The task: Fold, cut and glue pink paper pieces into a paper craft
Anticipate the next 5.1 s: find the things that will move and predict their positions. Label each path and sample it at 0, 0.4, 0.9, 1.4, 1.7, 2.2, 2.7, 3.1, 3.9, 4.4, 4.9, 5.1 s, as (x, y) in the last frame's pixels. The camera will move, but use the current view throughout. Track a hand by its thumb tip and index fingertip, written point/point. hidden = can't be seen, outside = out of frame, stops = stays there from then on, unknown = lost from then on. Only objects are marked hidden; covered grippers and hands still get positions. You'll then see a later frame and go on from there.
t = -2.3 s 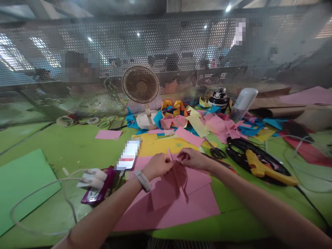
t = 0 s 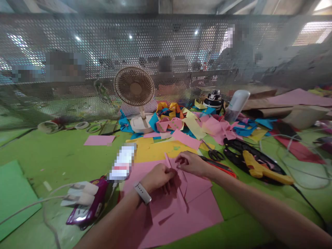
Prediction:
folded pink paper piece: (176, 176) (176, 177) (176, 176) (175, 176) (175, 176) (174, 175) (175, 175) (174, 174) (173, 172) (172, 164) stops
left hand: (180, 170)/(177, 186) (180, 172)/(177, 186) (180, 172)/(178, 186) (178, 174)/(177, 187) (179, 174)/(175, 186) (180, 170)/(174, 187) (180, 170)/(174, 187) (179, 171)/(173, 186) (168, 156)/(165, 169) (175, 163)/(173, 155) (175, 162)/(173, 157) (175, 162)/(172, 154)
right hand: (178, 167)/(177, 163) (181, 165)/(176, 163) (178, 165)/(177, 163) (179, 169)/(176, 163) (183, 167)/(176, 164) (179, 166)/(176, 164) (179, 166)/(176, 163) (180, 166)/(176, 163) (178, 168)/(180, 167) (176, 161)/(181, 160) (176, 160)/(183, 164) (177, 162)/(181, 165)

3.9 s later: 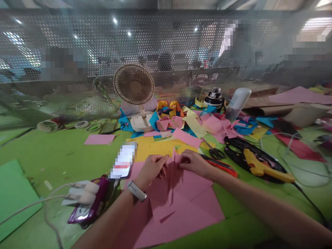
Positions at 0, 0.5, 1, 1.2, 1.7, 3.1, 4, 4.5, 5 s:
folded pink paper piece: (174, 171) (173, 163) (173, 162) (173, 163) (172, 166) (172, 165) (172, 164) (172, 167) (172, 170)
left hand: (169, 155)/(166, 168) (177, 161)/(174, 154) (177, 161)/(174, 155) (176, 160)/(172, 152) (175, 161)/(173, 152) (175, 162)/(172, 153) (174, 163)/(172, 152) (172, 163)/(172, 153) (171, 167)/(172, 153)
right hand: (179, 166)/(181, 165) (177, 160)/(182, 159) (177, 159)/(184, 162) (178, 160)/(183, 163) (179, 162)/(179, 167) (179, 161)/(179, 165) (179, 161)/(178, 165) (179, 163)/(180, 166) (179, 160)/(183, 164)

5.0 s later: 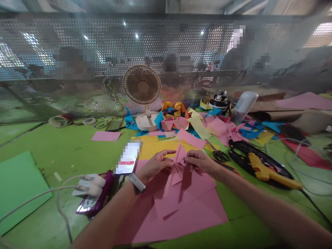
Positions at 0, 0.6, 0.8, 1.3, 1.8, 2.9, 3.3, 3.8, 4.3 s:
left hand: (175, 165)/(176, 153) (178, 162)/(174, 152) (179, 163)/(173, 153) (170, 157)/(168, 154) (177, 183)/(182, 178) (182, 187)/(183, 179) (182, 186)/(184, 175) (185, 188)/(184, 173) (185, 188)/(186, 172)
right hand: (184, 159)/(187, 163) (183, 164)/(185, 165) (182, 166)/(183, 165) (184, 167)/(188, 168) (184, 168)/(185, 168) (188, 171)/(184, 172) (189, 169)/(185, 171) (187, 170)/(185, 168) (191, 167)/(198, 174)

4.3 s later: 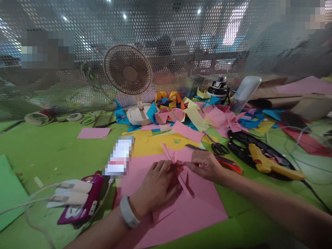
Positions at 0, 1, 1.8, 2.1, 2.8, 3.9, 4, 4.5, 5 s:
left hand: (180, 187)/(182, 170) (181, 188)/(179, 172) (181, 189)/(179, 177) (186, 198)/(180, 172) (186, 194)/(181, 171) (185, 191)/(182, 167) (185, 191)/(182, 170) (186, 190)/(182, 168) (186, 190)/(183, 168)
right hand: (187, 165)/(195, 172) (184, 167)/(179, 167) (184, 164)/(182, 165) (184, 166)/(182, 168) (184, 169)/(181, 169) (187, 169)/(183, 168) stops

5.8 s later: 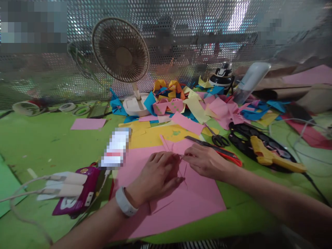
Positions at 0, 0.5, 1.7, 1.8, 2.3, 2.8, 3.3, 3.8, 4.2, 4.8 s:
left hand: (184, 181)/(183, 159) (183, 181)/(182, 156) (182, 183)/(179, 162) (182, 183)/(179, 162) (182, 184)/(178, 164) (181, 184)/(178, 163) (179, 151)/(168, 163) (182, 157)/(171, 164) (178, 157)/(171, 164) (172, 150)/(167, 160)
right hand: (190, 161)/(182, 159) (189, 162)/(183, 160) (178, 158)/(187, 159) (179, 158)/(188, 159) (182, 160)/(190, 159) (177, 159)/(189, 163) (181, 159)/(189, 161) stops

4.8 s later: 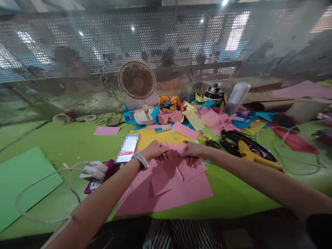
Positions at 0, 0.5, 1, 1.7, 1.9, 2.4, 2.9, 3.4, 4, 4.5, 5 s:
folded pink paper piece: (177, 156) (174, 158) (170, 160) (166, 150) (169, 150) (171, 143) (170, 144) (168, 146) (166, 145) (164, 140) (166, 147)
left hand: (172, 149)/(168, 157) (165, 144)/(165, 145) (157, 143)/(157, 135) (167, 149)/(167, 141) (169, 153)/(171, 145) (143, 131)/(145, 138) (170, 149)/(172, 149) (169, 147)/(171, 149) (165, 146)/(167, 146) (157, 140)/(158, 140) (166, 146)/(166, 147)
right hand: (179, 158)/(185, 159) (175, 151)/(175, 148) (173, 154)/(175, 152) (183, 142)/(175, 137) (181, 149)/(171, 146) (183, 145)/(181, 146) (180, 148)/(184, 154) (178, 151)/(182, 156) (181, 151)/(181, 155) (183, 147)/(180, 149) (183, 159)/(175, 155)

